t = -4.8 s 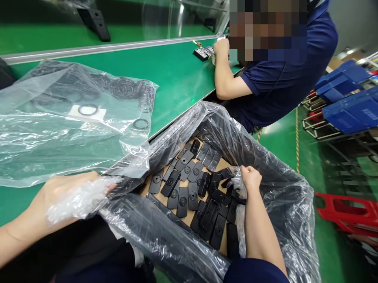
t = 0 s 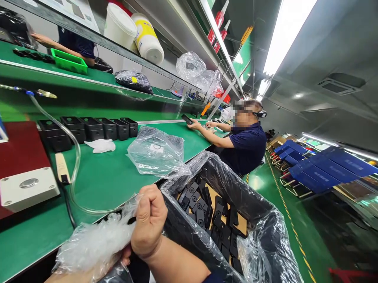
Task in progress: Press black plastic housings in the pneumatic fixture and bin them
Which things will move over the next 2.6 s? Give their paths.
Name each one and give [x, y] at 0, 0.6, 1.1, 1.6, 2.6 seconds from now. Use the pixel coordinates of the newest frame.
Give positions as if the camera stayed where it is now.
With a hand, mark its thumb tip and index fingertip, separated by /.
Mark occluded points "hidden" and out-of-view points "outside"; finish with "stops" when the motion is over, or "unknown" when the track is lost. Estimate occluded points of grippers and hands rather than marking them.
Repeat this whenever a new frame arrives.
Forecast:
crumpled wad of clear plastic film: hidden [32, 249] [60, 235] [69, 236] [63, 229]
strip of clear plastic wrap: [131, 211] [141, 182] [116, 192] [124, 190] [101, 214]
right hand: [144, 201]/[139, 212] [154, 164]/[152, 166] [135, 164]/[135, 168] [143, 165]/[143, 166] [113, 201]/[110, 201]

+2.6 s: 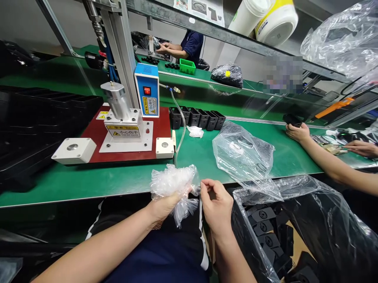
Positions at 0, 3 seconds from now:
crumpled wad of clear plastic film: [175, 187] [177, 207]
strip of clear plastic wrap: [194, 191] [193, 179]
left hand: [190, 187]/[190, 189] [188, 209]/[192, 201]
right hand: [202, 186]/[200, 185] [188, 197]/[202, 192]

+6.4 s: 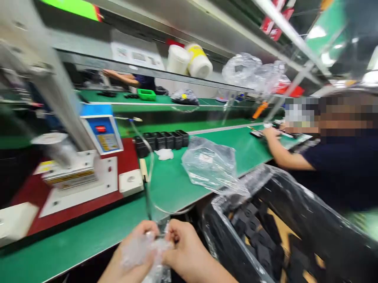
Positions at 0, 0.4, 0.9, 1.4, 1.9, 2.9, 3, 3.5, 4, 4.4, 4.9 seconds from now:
crumpled wad of clear plastic film: [145, 252] [139, 238] [165, 218] [152, 205] [163, 208] [166, 210] [168, 211] [158, 206] [160, 202] [162, 202] [155, 206]
left hand: [154, 246]/[153, 241] [155, 225]/[148, 229] [175, 211]/[167, 207] [170, 203]/[154, 195] [174, 213]/[161, 199] [169, 209]/[172, 202] [168, 214]/[175, 204] [170, 209]/[162, 193] [167, 203]/[157, 194] [166, 208]/[164, 196] [157, 215]/[159, 203]
right hand: [156, 263]/[164, 246] [158, 250]/[161, 233] [169, 217]/[176, 212] [163, 229]/[170, 203] [168, 207]/[176, 198] [167, 208]/[172, 199] [169, 211]/[174, 201] [173, 207]/[177, 207] [166, 221]/[170, 199] [170, 208]/[170, 197] [165, 212]/[167, 202]

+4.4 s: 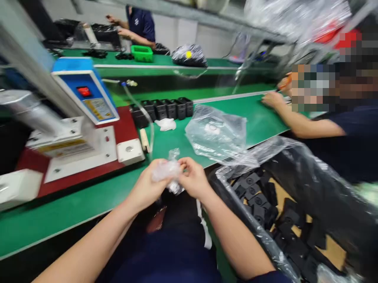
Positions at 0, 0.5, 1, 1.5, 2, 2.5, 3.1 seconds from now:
crumpled wad of clear plastic film: [168, 171] [161, 175] [152, 181] [151, 173] [159, 171] [164, 169] [163, 171]
left hand: [172, 177]/[170, 166] [163, 183]/[165, 172] [160, 183]/[151, 187] [154, 178]/[150, 179] [164, 177]/[158, 176] [167, 170]/[163, 171] [169, 170]/[170, 171]
right hand: [176, 177]/[175, 167] [171, 181]/[172, 172] [166, 185]/[164, 173] [156, 196]/[159, 190] [167, 174]/[177, 175] [163, 174]/[165, 162] [168, 170]/[169, 170]

